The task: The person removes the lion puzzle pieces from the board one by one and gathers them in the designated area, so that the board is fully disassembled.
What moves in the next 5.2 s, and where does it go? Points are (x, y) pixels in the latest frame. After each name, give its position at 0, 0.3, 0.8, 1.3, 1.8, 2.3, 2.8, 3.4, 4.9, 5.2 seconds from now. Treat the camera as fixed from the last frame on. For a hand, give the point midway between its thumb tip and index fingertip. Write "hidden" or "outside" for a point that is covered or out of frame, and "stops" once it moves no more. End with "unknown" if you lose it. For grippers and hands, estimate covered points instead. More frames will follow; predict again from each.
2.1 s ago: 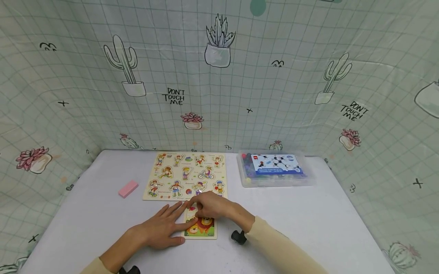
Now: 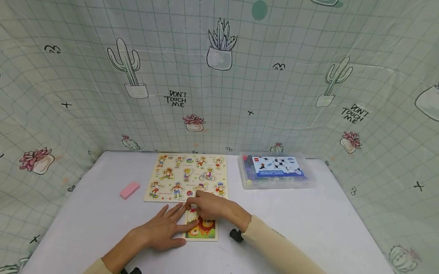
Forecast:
cream jigsaw piece with pink bird: (193, 212) (193, 212) (193, 212) (193, 212) (194, 211) (194, 210) (194, 210) (193, 209) (213, 209) (224, 214)
right hand: (195, 210) (197, 213) (198, 213) (197, 212) (196, 209) (194, 209) (195, 208) (195, 208) (215, 204) (225, 208)

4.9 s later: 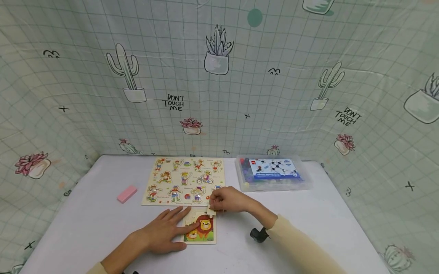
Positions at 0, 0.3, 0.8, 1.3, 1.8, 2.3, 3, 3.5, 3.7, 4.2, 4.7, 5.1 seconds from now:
cream jigsaw piece with pink bird: (211, 212) (222, 216) (223, 217) (223, 217) (223, 217) (224, 218) (224, 218) (224, 218) (223, 218) hidden hidden hidden
right hand: (213, 207) (223, 210) (225, 212) (225, 211) (224, 211) (224, 211) (225, 212) (224, 212) (220, 209) (206, 214) (201, 215) (199, 215)

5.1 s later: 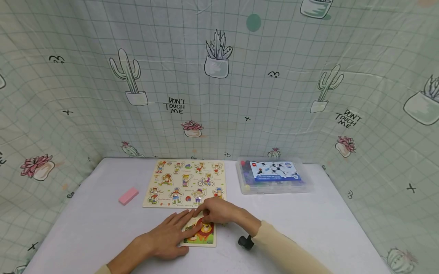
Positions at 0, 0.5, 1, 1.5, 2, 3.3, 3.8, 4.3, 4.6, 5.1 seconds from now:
cream jigsaw piece with brown mane: (200, 218) (200, 218) (200, 218) (200, 218) (200, 218) (200, 217) (200, 215) (216, 214) (228, 216) (235, 219)
right hand: (200, 217) (200, 217) (199, 217) (199, 217) (199, 217) (199, 215) (200, 214) (215, 209) (228, 211) (236, 214)

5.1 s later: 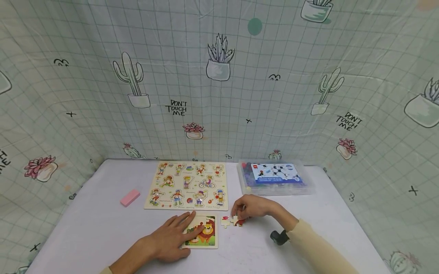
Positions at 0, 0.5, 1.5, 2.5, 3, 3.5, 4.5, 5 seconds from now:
right hand: (237, 216) (237, 216) (237, 216) (236, 215) (218, 215) (210, 220) stops

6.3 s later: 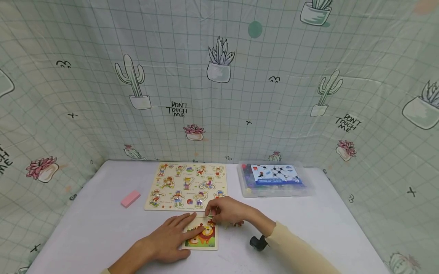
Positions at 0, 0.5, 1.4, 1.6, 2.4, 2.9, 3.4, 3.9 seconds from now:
jigsaw piece with green leaves and mane: (211, 218) (230, 216) (249, 222) (249, 222) (249, 223) (249, 223) (248, 223) hidden
right hand: (212, 217) (232, 212) (251, 216) (251, 217) (251, 219) (251, 219) (234, 214) (209, 223)

